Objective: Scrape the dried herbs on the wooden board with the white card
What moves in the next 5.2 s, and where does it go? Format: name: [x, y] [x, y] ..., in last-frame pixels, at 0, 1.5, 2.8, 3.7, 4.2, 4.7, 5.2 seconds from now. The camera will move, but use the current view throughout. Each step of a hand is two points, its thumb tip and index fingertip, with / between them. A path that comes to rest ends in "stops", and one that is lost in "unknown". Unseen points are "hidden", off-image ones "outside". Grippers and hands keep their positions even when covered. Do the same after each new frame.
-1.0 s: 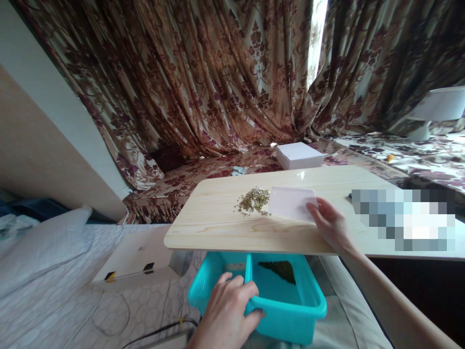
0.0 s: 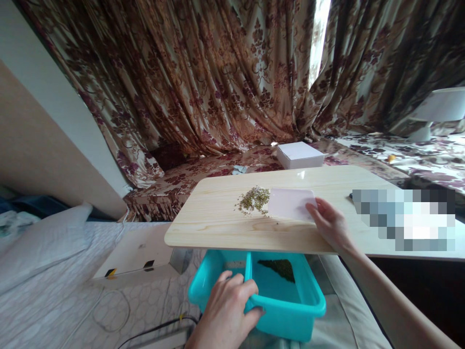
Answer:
white plastic card: [291, 205] [286, 204] [284, 213] [267, 217] [293, 231] [295, 203] [284, 201]
teal two-compartment bin: [257, 291] [256, 290] [254, 289] [238, 288] [247, 290] [254, 289] [252, 289]
left hand: [257, 306]/[258, 303] [256, 305]/[257, 303] [255, 305]/[253, 299] [240, 303]/[239, 297] [250, 305]/[249, 299] [257, 305]/[256, 299] [255, 303]/[255, 299]
right hand: [306, 203]/[304, 201] [301, 205]/[299, 204] [297, 213]/[298, 214] [279, 216]/[279, 216] [310, 234]/[310, 229] [306, 208]/[308, 207] [296, 202]/[295, 200]

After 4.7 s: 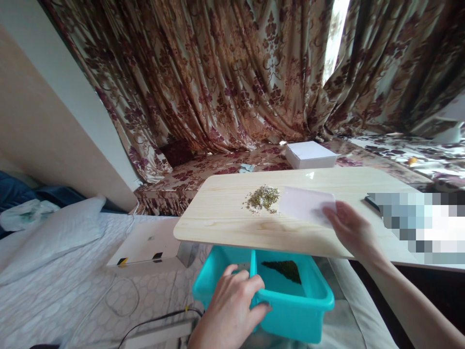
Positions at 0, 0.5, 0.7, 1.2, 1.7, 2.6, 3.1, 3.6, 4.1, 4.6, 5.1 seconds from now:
white plastic card: [307, 205] [295, 202] [294, 203] [295, 206] [296, 207] [298, 207] [294, 206] [296, 205] [293, 205] [291, 204] [309, 217]
right hand: [319, 211]/[321, 209] [308, 203]/[307, 201] [309, 204]/[307, 204] [311, 206]/[309, 206] [312, 206]/[310, 206] [314, 207]/[311, 205] [311, 206]/[309, 204] [309, 206]/[308, 204] [308, 206]/[306, 203] [306, 205]/[304, 203] [326, 220]/[325, 219]

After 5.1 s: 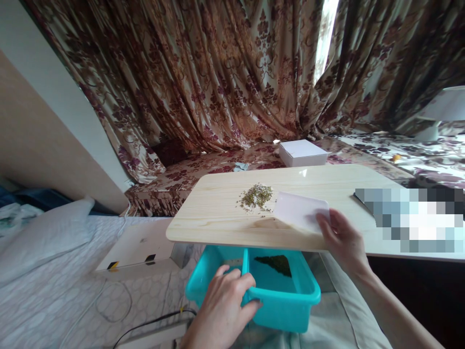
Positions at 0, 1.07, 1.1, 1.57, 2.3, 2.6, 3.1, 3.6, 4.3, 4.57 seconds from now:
white plastic card: [301, 212] [281, 206] [281, 206] [284, 208] [294, 211] [288, 223] [274, 227] [270, 232] [289, 202] [292, 203]
teal two-compartment bin: [253, 286] [252, 285] [252, 285] [252, 284] [250, 284] [247, 282] [239, 282] [237, 283] [259, 290] [259, 289]
left hand: [256, 301]/[255, 296] [254, 301]/[253, 295] [254, 301]/[253, 295] [254, 301]/[252, 295] [251, 298]/[251, 292] [249, 297]/[248, 292] [242, 296]/[241, 290] [243, 296]/[241, 290] [259, 308]/[258, 298] [257, 305]/[258, 300]
right hand: [317, 216]/[317, 215] [293, 207]/[294, 207] [294, 207]/[294, 207] [296, 209]/[296, 208] [309, 213]/[311, 214] [306, 225]/[306, 223] [289, 224]/[290, 223] [287, 226]/[286, 224] [301, 202]/[302, 201] [306, 204]/[305, 202]

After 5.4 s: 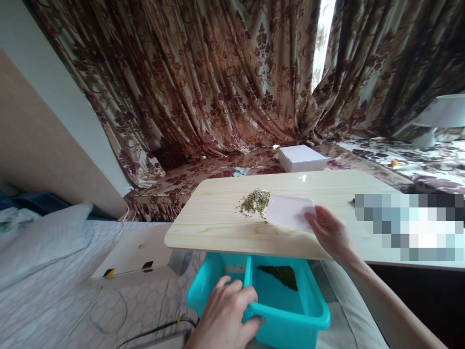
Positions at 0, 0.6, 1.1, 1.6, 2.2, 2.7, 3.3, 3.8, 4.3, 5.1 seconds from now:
white plastic card: [291, 211] [290, 212] [290, 210] [288, 215] [286, 214] [280, 229] [302, 211] [294, 207] stops
teal two-compartment bin: [256, 300] [256, 299] [258, 297] [254, 296] stops
left hand: [255, 314]/[257, 310] [255, 313]/[257, 310] [256, 315]/[257, 309] [252, 310]/[255, 305] [249, 309]/[251, 304] [250, 311]/[249, 304] [251, 312]/[253, 306] stops
right hand: [305, 213]/[304, 212] [304, 213]/[305, 213] [302, 212]/[302, 211] [302, 214]/[303, 214] [301, 213]/[301, 214] [294, 226]/[292, 226] [316, 211]/[316, 209] [307, 209]/[307, 206] [307, 208]/[307, 207] [303, 207]/[303, 206]

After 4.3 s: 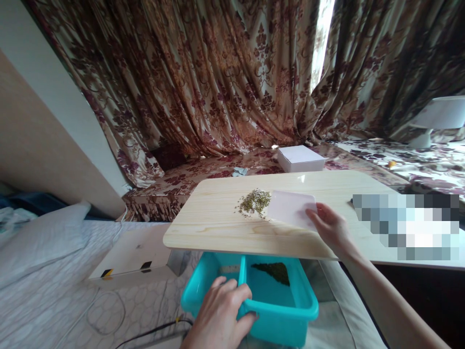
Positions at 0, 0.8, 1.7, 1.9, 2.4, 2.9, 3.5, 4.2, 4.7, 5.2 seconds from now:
white plastic card: [292, 208] [289, 209] [291, 211] [289, 211] [286, 212] [288, 213] [286, 216] [283, 211] [278, 218] [270, 224]
teal two-compartment bin: [250, 296] [250, 295] [249, 296] [249, 296] [249, 297] [249, 296] [249, 296] [248, 296] [245, 295] [233, 292]
left hand: [248, 311]/[251, 307] [249, 312]/[252, 308] [248, 311]/[251, 306] [248, 311]/[251, 308] [249, 313]/[251, 308] [250, 314]/[250, 308] [250, 313]/[250, 307] [249, 312]/[249, 308] [245, 310]/[245, 305] [237, 306]/[236, 300]
right hand: [305, 209]/[305, 208] [302, 208]/[301, 207] [304, 211]/[303, 210] [303, 211]/[302, 210] [299, 211]/[300, 210] [301, 213]/[301, 212] [300, 214]/[300, 212] [296, 211]/[296, 211] [292, 214]/[291, 214] [282, 222]/[282, 222]

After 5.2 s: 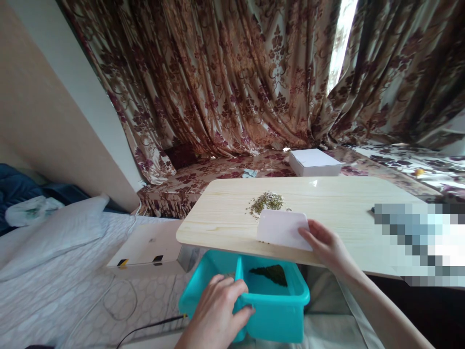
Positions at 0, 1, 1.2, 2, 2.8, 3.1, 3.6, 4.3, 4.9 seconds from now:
white plastic card: [283, 229] [310, 216] [312, 216] [312, 230] [301, 219] [298, 213] [295, 212] [295, 213] [291, 215]
teal two-compartment bin: [244, 294] [265, 297] [265, 298] [264, 300] [263, 299] stops
left hand: [248, 309]/[247, 302] [263, 325]/[265, 311] [263, 325]/[265, 313] [263, 321]/[264, 313] [261, 320]/[262, 313] [260, 317]/[261, 313] stops
right hand: [298, 227]/[296, 227] [325, 217]/[325, 215] [325, 216]/[326, 215] [329, 229]/[327, 228] [315, 221]/[317, 219] [313, 214]/[314, 213] [310, 212]/[310, 211] [309, 215]/[308, 214] [308, 215]/[306, 213]

